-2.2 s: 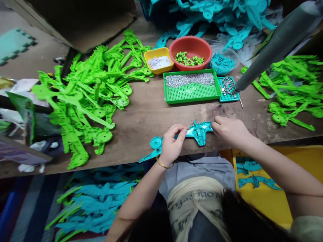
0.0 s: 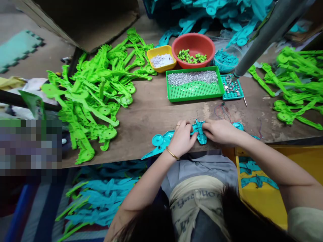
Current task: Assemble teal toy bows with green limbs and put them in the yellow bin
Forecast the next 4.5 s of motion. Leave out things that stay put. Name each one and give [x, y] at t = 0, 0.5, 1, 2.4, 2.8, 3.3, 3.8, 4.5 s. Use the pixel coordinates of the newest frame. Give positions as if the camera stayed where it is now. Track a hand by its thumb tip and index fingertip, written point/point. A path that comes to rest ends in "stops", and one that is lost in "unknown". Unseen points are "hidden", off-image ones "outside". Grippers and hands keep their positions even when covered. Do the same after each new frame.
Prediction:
left hand: [196, 132]/[194, 133] [201, 134]/[198, 132] [190, 134]/[188, 135] [181, 131]/[186, 130] [183, 130]/[188, 129] [193, 120]/[194, 122] [188, 126]/[192, 126] [191, 121]/[191, 121]
right hand: [205, 131]/[205, 131] [207, 139]/[196, 140] [207, 137]/[200, 135] [213, 126]/[207, 125] [217, 131]/[216, 119] [218, 130]/[216, 119] [221, 128]/[216, 118] [207, 131]/[204, 128]

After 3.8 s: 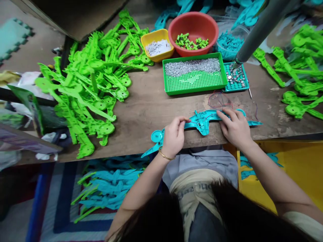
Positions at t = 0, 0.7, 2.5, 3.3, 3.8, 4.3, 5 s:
teal toy bow body: [202, 122] [202, 124] [219, 120] stops
green plastic bow limb: hidden hidden hidden hidden [54, 110] [148, 131] [162, 130]
thin red and black wire: [225, 101] [225, 101] [139, 131] [182, 120] [176, 122] [182, 118] [187, 113]
left hand: [186, 122]/[191, 121] [190, 115]/[190, 116] [106, 142]/[112, 134] [114, 137]/[115, 124] [29, 115]/[20, 102] [171, 146]/[166, 130] [172, 139]/[175, 133]
right hand: [222, 123]/[217, 112] [207, 127]/[204, 122] [209, 111]/[200, 92] [179, 125]/[178, 122] [177, 127]/[177, 122] [182, 121]/[181, 118] [187, 115]/[186, 113]

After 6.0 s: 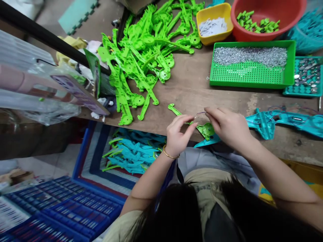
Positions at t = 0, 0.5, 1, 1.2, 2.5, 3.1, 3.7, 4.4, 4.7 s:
thin red and black wire: [201, 113] [187, 116] [187, 117] [186, 118] [189, 120] [192, 120] [191, 122] stops
left hand: [196, 124]/[195, 118] [181, 123]/[182, 120] [173, 116]/[176, 116] [176, 115]/[178, 116] [178, 120]/[180, 119] [185, 120]/[189, 119] [186, 120]/[189, 119] [182, 119]/[184, 120] [186, 120]/[185, 120]
right hand: [209, 116]/[206, 111] [190, 118]/[190, 116] [196, 120]/[196, 119] [190, 123]/[190, 122] [196, 124]/[193, 124] [196, 121]/[195, 122] [194, 126]/[195, 128] stops

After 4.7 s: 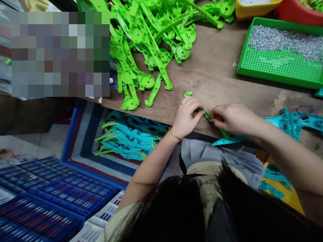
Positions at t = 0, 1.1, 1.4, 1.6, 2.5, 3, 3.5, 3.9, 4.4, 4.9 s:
right hand: [215, 120]/[214, 121] [210, 115]/[211, 117] [216, 114]/[216, 115] [216, 114]/[216, 115] [212, 118]/[213, 119] [216, 116]/[216, 118] [214, 118]/[213, 118] [215, 116]/[215, 116] [215, 116]/[214, 119] [211, 118]/[212, 119]

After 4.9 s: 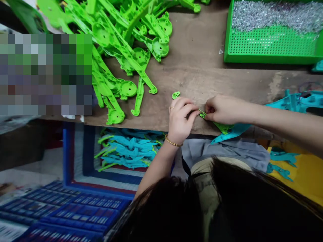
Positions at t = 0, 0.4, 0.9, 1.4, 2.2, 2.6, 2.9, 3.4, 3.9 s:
teal toy bow body: [293, 103] [293, 103] [293, 103] [293, 103] [302, 109] [300, 109] [300, 109] [300, 106] [301, 106]
thin red and black wire: [203, 113] [206, 115] [215, 118] [220, 119] [233, 115] [234, 115] [236, 114] [244, 114] [246, 113]
left hand: [198, 110]/[197, 111] [199, 109]/[196, 110] [205, 127]/[213, 121] [205, 128]/[213, 122] [243, 137]/[234, 117] [240, 135]/[233, 118] [246, 135]/[237, 117] [243, 133]/[241, 115] [243, 133]/[242, 117]
right hand: [205, 116]/[206, 117] [215, 122]/[213, 120] [219, 126]/[216, 126] [232, 118]/[233, 120] [238, 117]/[236, 119] [241, 114]/[241, 116] [240, 114]/[240, 117] [250, 113]/[246, 115] [252, 111]/[249, 114]

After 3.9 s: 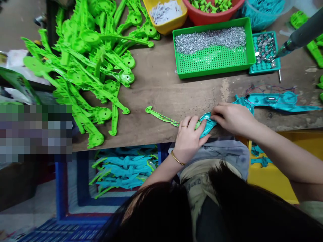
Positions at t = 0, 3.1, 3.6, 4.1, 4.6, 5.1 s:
green plastic bow limb: [177, 124] [172, 131] [164, 117] [173, 121] [177, 125] [178, 126]
thin red and black wire: [209, 117] [192, 127] stops
translucent curved plastic blade: hidden [211, 63] [161, 120] [170, 125] [175, 129] [176, 130]
left hand: [210, 135]/[207, 121] [148, 115]/[148, 119] [145, 113]/[151, 107] [154, 113]/[153, 106] [157, 112]/[154, 106] [108, 99]/[110, 93]
right hand: [212, 114]/[214, 117] [213, 90]/[212, 79] [172, 132]/[167, 119] [177, 134]/[176, 118] [189, 133]/[190, 121] [194, 128]/[193, 115]

